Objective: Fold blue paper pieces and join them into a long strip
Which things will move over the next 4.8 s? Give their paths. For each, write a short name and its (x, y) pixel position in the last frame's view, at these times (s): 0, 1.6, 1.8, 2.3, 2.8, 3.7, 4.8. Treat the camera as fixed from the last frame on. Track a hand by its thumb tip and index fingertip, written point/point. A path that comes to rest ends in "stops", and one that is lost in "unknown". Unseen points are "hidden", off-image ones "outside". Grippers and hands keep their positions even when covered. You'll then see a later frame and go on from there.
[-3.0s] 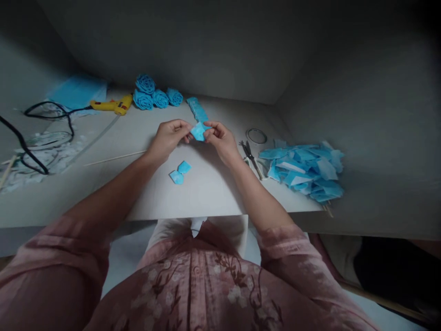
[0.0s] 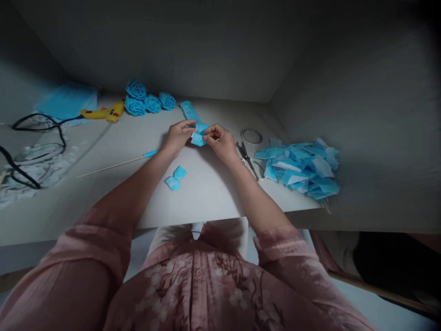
folded blue paper piece: (201, 129) (201, 132) (201, 130) (203, 134) (203, 135) (206, 134) (199, 147)
left hand: (193, 131)/(197, 122) (197, 130)/(196, 119) (197, 129)/(195, 119) (199, 131)/(197, 122) (198, 130)/(197, 123) (198, 129)/(196, 120) (187, 123)/(187, 120)

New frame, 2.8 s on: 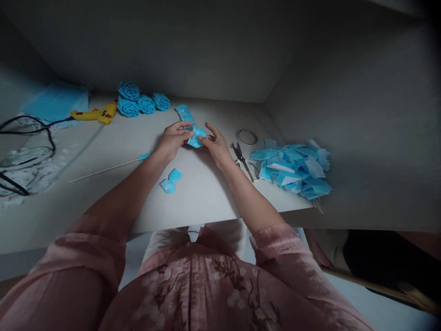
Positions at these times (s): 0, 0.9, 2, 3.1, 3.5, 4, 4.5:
folded blue paper piece: (198, 136) (201, 135) (194, 148) (197, 153) stops
left hand: (193, 132)/(192, 124) (193, 130)/(191, 121) (182, 125)/(182, 120) (182, 129)/(183, 137) (182, 146)/(189, 145) (180, 156)/(189, 158) (180, 154)/(189, 149)
right hand: (197, 132)/(203, 122) (200, 132)/(207, 121) (197, 146)/(199, 128) (368, 116)/(317, 115) (210, 152)/(199, 150) (207, 157)/(197, 156) (218, 110)/(206, 99)

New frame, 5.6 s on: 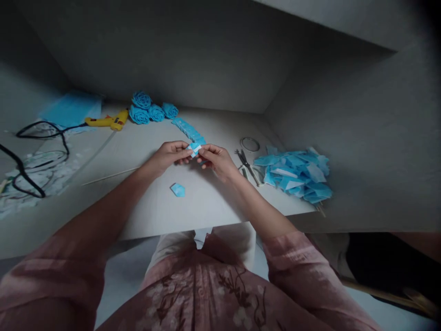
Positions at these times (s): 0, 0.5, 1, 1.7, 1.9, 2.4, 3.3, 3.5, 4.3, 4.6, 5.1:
left hand: (197, 152)/(190, 154) (193, 151)/(187, 156) (197, 158)/(189, 158) (196, 155)/(189, 158) (200, 158)/(189, 162) (195, 151)/(185, 155) (196, 154)/(188, 156) (195, 151)/(188, 154) (191, 149)/(189, 150) (190, 152)/(192, 151) (190, 154)/(191, 153)
right hand: (194, 150)/(197, 151) (191, 151)/(186, 141) (199, 144)/(193, 137) (194, 150)/(193, 138) (191, 150)/(192, 138) (202, 140)/(199, 147) (191, 151)/(197, 156) (191, 151)/(196, 156) (196, 146)/(199, 151) (194, 147)/(198, 152) (196, 152)/(197, 156)

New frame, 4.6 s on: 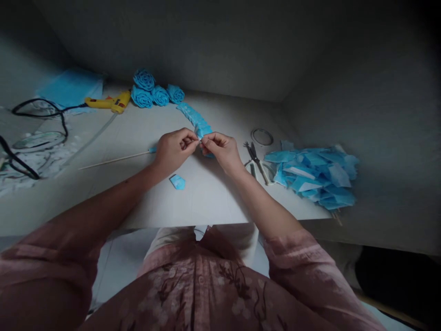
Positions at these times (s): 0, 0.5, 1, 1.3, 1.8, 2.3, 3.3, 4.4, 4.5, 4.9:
left hand: (194, 143)/(196, 141) (194, 144)/(195, 143) (192, 145)/(195, 146) (192, 144)/(196, 145) (197, 130)/(192, 138) (201, 143)/(192, 146) (199, 147)/(194, 147) (187, 131)/(185, 134) (190, 135)/(189, 139) (193, 141)/(195, 141)
right hand: (198, 136)/(202, 143) (200, 143)/(201, 147) (200, 143)/(202, 148) (200, 143)/(202, 148) (197, 138)/(203, 144) (191, 143)/(201, 149) (198, 144)/(196, 129) (202, 137)/(205, 141) (201, 137)/(204, 141) (197, 140)/(200, 144)

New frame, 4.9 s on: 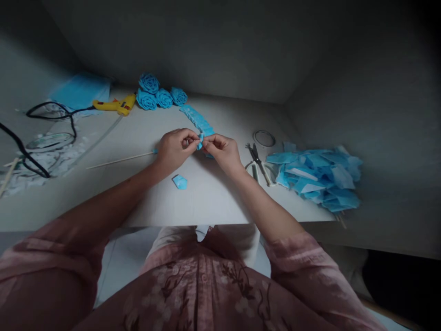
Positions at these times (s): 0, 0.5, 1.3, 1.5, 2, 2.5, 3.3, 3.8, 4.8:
left hand: (196, 144)/(197, 143) (196, 145)/(198, 148) (195, 139)/(195, 142) (195, 134)/(193, 137) (200, 144)/(194, 146) (197, 142)/(192, 144) (194, 140)/(196, 144) (198, 143)/(198, 147) (196, 145)/(198, 149)

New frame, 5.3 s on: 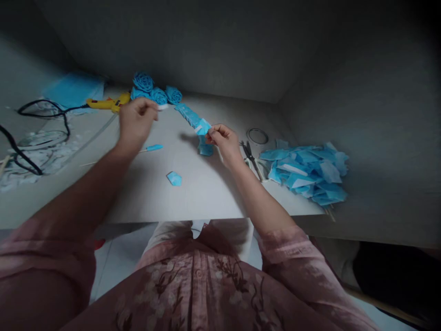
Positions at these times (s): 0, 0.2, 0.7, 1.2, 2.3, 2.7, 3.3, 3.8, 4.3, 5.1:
folded blue paper piece: (203, 127) (202, 127) (196, 132) (199, 134) (199, 127) (196, 126) (197, 126) (198, 126) (201, 130) (199, 137)
small white tape backing strip: (162, 108) (114, 110) hidden hidden hidden hidden hidden hidden hidden hidden
left hand: (162, 104)/(156, 112) (112, 102)/(105, 117) (143, 128)/(133, 118) (198, 137)/(193, 136) (196, 133)/(197, 134) (193, 127)/(185, 132) (193, 129)/(186, 132) (185, 113)/(184, 126) (196, 137)/(199, 137) (194, 134)/(194, 138)
right hand: (204, 126)/(209, 134) (203, 124)/(208, 133) (197, 132)/(202, 137) (202, 127)/(203, 130) (202, 130)/(205, 135) (199, 130)/(201, 134) (196, 132)/(202, 138) (204, 135)/(204, 138) (201, 134)/(203, 138) (200, 137)/(201, 141)

